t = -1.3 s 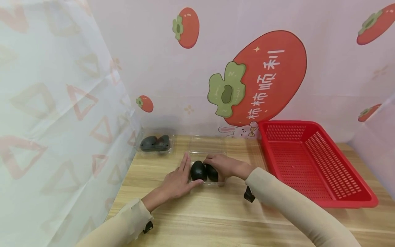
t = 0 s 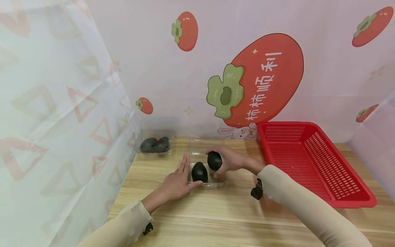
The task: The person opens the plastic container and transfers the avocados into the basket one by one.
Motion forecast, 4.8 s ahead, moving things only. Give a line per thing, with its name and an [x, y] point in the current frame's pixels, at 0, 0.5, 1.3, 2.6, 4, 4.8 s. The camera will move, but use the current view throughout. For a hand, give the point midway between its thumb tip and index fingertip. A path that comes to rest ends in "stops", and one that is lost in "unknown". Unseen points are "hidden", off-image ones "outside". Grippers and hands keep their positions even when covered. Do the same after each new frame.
dark avocado: [214, 161] [218, 151] [228, 141] [251, 132] [275, 128] [280, 132]
right hand: [210, 166] [212, 156] [222, 143] [245, 134] [268, 129] [274, 134]

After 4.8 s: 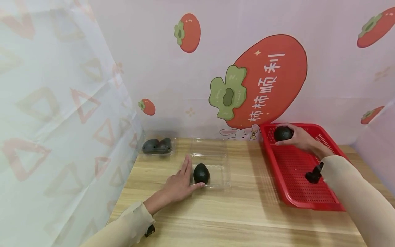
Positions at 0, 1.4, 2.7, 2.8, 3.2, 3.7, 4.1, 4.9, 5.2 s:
dark avocado: [283, 134] [279, 146] [277, 148] stops
right hand: [277, 136] [275, 149] [273, 151] [273, 150] [274, 148] [277, 145] [282, 142] [280, 139] [277, 139]

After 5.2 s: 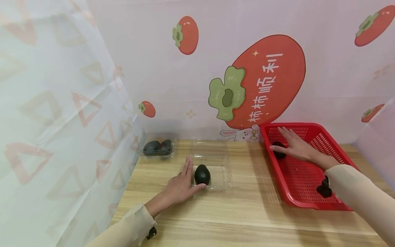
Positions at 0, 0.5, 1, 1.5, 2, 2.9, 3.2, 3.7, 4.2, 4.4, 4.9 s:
right hand: [277, 139] [269, 140] [262, 143] [255, 147] [247, 152] [235, 161] [232, 165] [226, 168] [219, 170] [216, 170] [211, 170]

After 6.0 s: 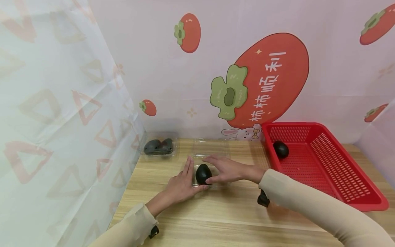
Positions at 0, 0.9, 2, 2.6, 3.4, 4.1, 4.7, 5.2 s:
dark avocado: [204, 174] [204, 174] [206, 174] [208, 175] [208, 174] [209, 170] [210, 165] [212, 163]
right hand: [204, 171] [200, 172] [203, 175] [205, 179] [203, 178] [205, 175] [205, 170] [207, 167]

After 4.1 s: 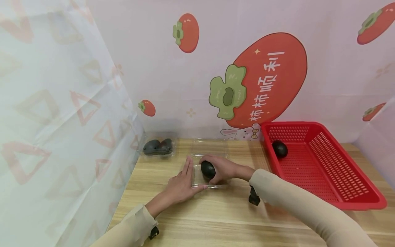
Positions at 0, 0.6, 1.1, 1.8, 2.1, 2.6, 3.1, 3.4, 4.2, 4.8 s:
dark avocado: [208, 170] [209, 165] [212, 163] [217, 159] [219, 158] [226, 155] [236, 150] [240, 148] [252, 145] [263, 142]
right hand: [204, 175] [204, 169] [206, 167] [211, 163] [212, 162] [219, 158] [228, 154] [233, 151] [245, 148] [256, 145]

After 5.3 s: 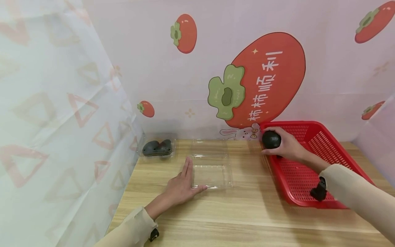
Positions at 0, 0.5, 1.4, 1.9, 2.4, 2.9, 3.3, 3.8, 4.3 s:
dark avocado: [271, 139] [278, 136] [288, 134] [292, 136] [294, 138] [296, 142] [296, 144] [295, 146] [294, 147]
right hand: [264, 142] [272, 137] [282, 137] [286, 140] [289, 141] [292, 145] [292, 147] [292, 151] [293, 151]

